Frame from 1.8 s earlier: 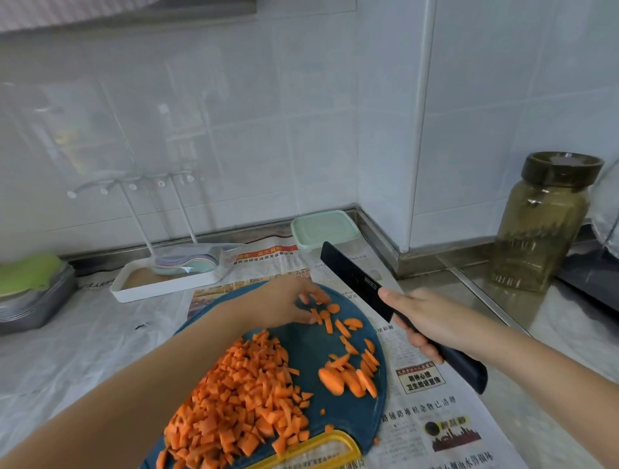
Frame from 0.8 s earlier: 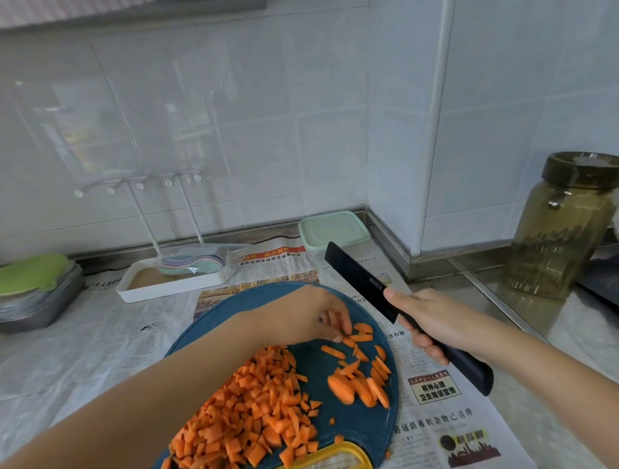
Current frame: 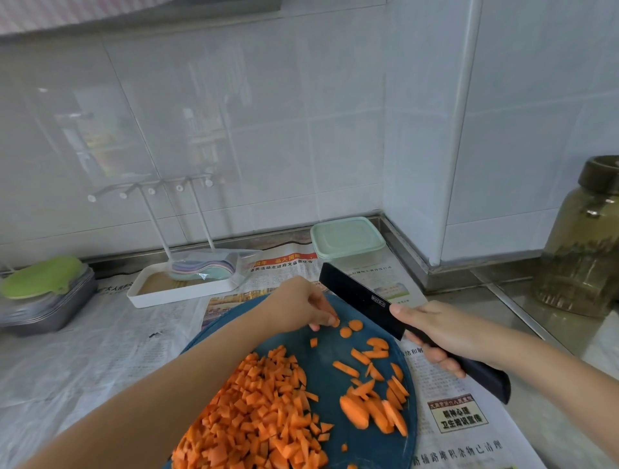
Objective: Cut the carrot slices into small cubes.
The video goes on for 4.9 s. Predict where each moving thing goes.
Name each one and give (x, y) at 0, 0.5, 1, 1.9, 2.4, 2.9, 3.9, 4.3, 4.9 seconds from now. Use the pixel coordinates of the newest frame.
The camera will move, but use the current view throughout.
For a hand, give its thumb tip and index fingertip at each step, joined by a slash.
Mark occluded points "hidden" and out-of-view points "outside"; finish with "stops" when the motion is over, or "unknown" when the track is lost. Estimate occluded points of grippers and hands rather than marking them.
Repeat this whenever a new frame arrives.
black kitchen knife: (400, 325) (394, 315) (399, 315) (400, 315) (399, 313) (391, 325) (387, 328) (379, 318) (386, 324)
bunch of small round carrot slices: (328, 324) (333, 325) (340, 315) (347, 316) (346, 318) (345, 319) (352, 323) stops
left hand: (336, 318)/(336, 318) (345, 312)/(337, 319) (354, 331)/(347, 315) (349, 314)/(352, 302) (341, 316)/(345, 302) (341, 317)/(328, 312) (349, 318)/(340, 309) (348, 316)/(329, 317) (343, 325)/(323, 318)
right hand: (387, 305)/(418, 344) (379, 298)/(413, 331) (383, 299)/(416, 329) (384, 295)/(412, 330) (383, 296)/(414, 330) (374, 308)/(410, 344) (370, 311)/(397, 339) (361, 299)/(393, 330) (368, 306)/(402, 340)

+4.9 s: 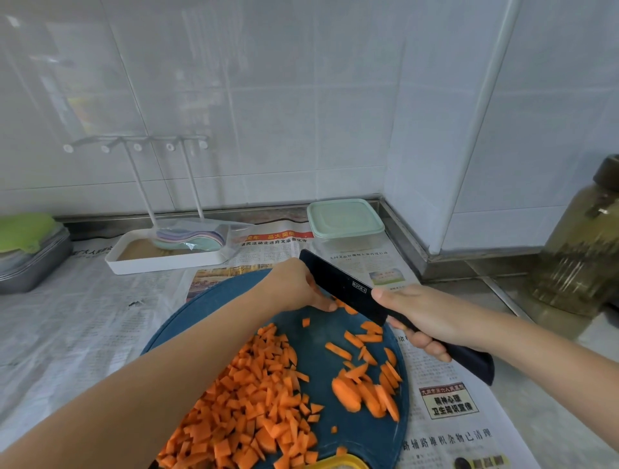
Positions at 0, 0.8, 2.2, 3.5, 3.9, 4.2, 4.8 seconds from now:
black kitchen knife: (385, 309) (376, 303) (429, 299) (449, 314) (462, 325) (470, 332) (434, 337)
left hand: (337, 307)/(316, 299) (348, 303)/(332, 289) (347, 325)/(365, 309) (332, 288)/(355, 291) (357, 312)/(371, 304) (373, 320)/(373, 310) (370, 322)/(363, 330)
right hand: (367, 290)/(399, 326) (357, 288)/(389, 316) (414, 274)/(447, 320) (429, 276)/(468, 338) (440, 292)/(478, 349) (449, 301)/(489, 356) (412, 307)/(452, 357)

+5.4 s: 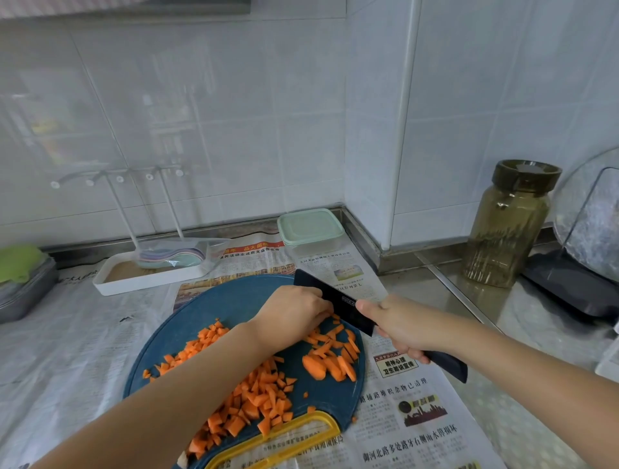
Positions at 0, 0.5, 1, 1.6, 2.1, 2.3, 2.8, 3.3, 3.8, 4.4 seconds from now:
black kitchen knife: (372, 320) (393, 309) (419, 333) (415, 346) (380, 348) (365, 360) (342, 362) (333, 365) (321, 357) (333, 352)
bunch of long carrot slices and strips: (331, 355) (331, 355) (335, 363) (317, 336) (301, 331) (298, 335) (298, 339) (298, 339) (300, 341) (302, 335)
left hand: (327, 319)/(331, 319) (308, 287)/(313, 290) (356, 384)/(370, 331) (335, 330)/(326, 324) (317, 343)/(313, 296) (300, 345)/(305, 301) (302, 346)/(315, 313) (301, 344)/(304, 313) (302, 340)/(305, 321) (306, 342)/(299, 310)
right hand: (356, 300)/(383, 331) (377, 285)/(408, 326) (405, 309)/(440, 355) (400, 317)/(434, 368) (370, 316)/(383, 370) (354, 328)/(366, 388) (332, 332)/(343, 382) (322, 331)/(336, 384) (307, 331)/(324, 387) (324, 324)/(335, 373)

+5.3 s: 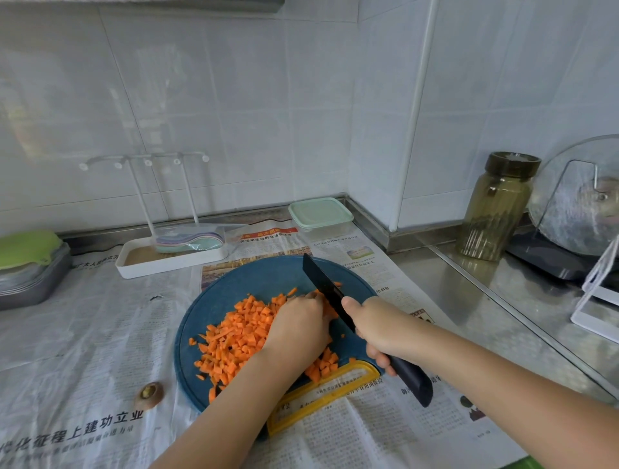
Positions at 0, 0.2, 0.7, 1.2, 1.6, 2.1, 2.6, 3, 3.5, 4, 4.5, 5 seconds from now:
black kitchen knife: (357, 321) (351, 317) (371, 313) (360, 322) (349, 321) (363, 318) (357, 329) (349, 323) (360, 321) (357, 320) (352, 327) (347, 321)
bunch of long carrot slices and strips: (328, 306) (329, 305) (326, 306) (324, 304) (330, 293) (326, 305) (331, 291) (332, 292) (338, 289) stops
left hand: (330, 304)/(329, 287) (329, 306)/(328, 290) (333, 304)/(324, 295) (326, 300)/(317, 308) (323, 300)/(313, 315) (326, 305)/(318, 299) (324, 308)/(314, 307) (323, 304)/(317, 302) (317, 314)/(312, 311) (319, 307)/(311, 308) (310, 311)/(315, 304) (306, 314)/(315, 309)
right hand: (339, 300)/(357, 352) (339, 295)/(358, 329) (360, 292)/(378, 330) (346, 299)/(368, 337) (335, 298)/(356, 337) (352, 297)/(369, 335) (338, 303)/(362, 341) (335, 301)/(358, 327) (348, 299)/(369, 336) (343, 297)/(365, 337) (338, 305)/(362, 342) (333, 299)/(353, 330)

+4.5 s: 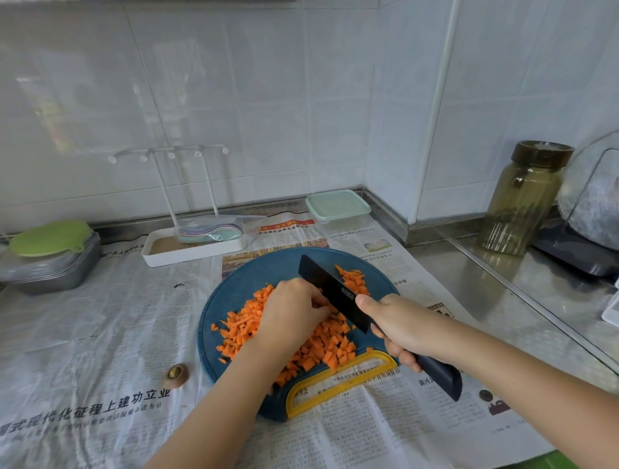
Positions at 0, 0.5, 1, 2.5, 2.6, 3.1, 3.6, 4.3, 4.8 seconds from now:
black kitchen knife: (369, 317) (364, 311) (380, 305) (387, 293) (392, 294) (403, 294) (441, 289) (419, 299) (470, 272)
left hand: (327, 301)/(332, 294) (323, 304)/(332, 299) (335, 297)/(324, 303) (351, 294)/(351, 280) (346, 296)/(349, 289) (362, 270)/(355, 229) (294, 285)/(293, 239) (351, 331)/(379, 264) (279, 284)/(302, 254)
right hand: (355, 295)/(379, 332) (350, 290)/(370, 321) (363, 287)/(389, 324) (370, 272)/(388, 312) (373, 272)/(389, 311) (373, 264)/(392, 311) (397, 273)/(419, 306) (392, 299)/(397, 285) (446, 279)/(469, 286)

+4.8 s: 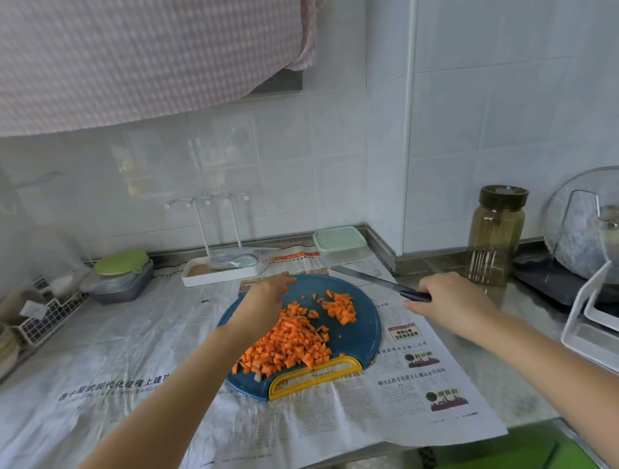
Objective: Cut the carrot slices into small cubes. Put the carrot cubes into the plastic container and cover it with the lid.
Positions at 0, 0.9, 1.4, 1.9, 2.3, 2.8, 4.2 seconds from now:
black kitchen knife: (400, 288) (414, 300) (396, 285) stops
clear plastic container: (340, 250) (340, 250) (340, 250) (340, 250) (340, 250) (337, 252) (282, 285)
mint green container lid: (339, 239) (339, 239) (339, 239) (339, 239) (339, 239) (337, 236) (288, 246)
left hand: (274, 299)/(294, 277) (300, 303)/(299, 281) (280, 273)/(281, 259) (264, 269)/(264, 266) (275, 287)/(277, 285) (268, 270)/(275, 270) (267, 251)/(304, 259)
right hand: (402, 298)/(422, 305) (421, 310)/(421, 298) (404, 294)/(395, 303) (354, 251)/(353, 249) (311, 246)/(353, 231) (310, 245)/(346, 229) (292, 256)/(308, 293)

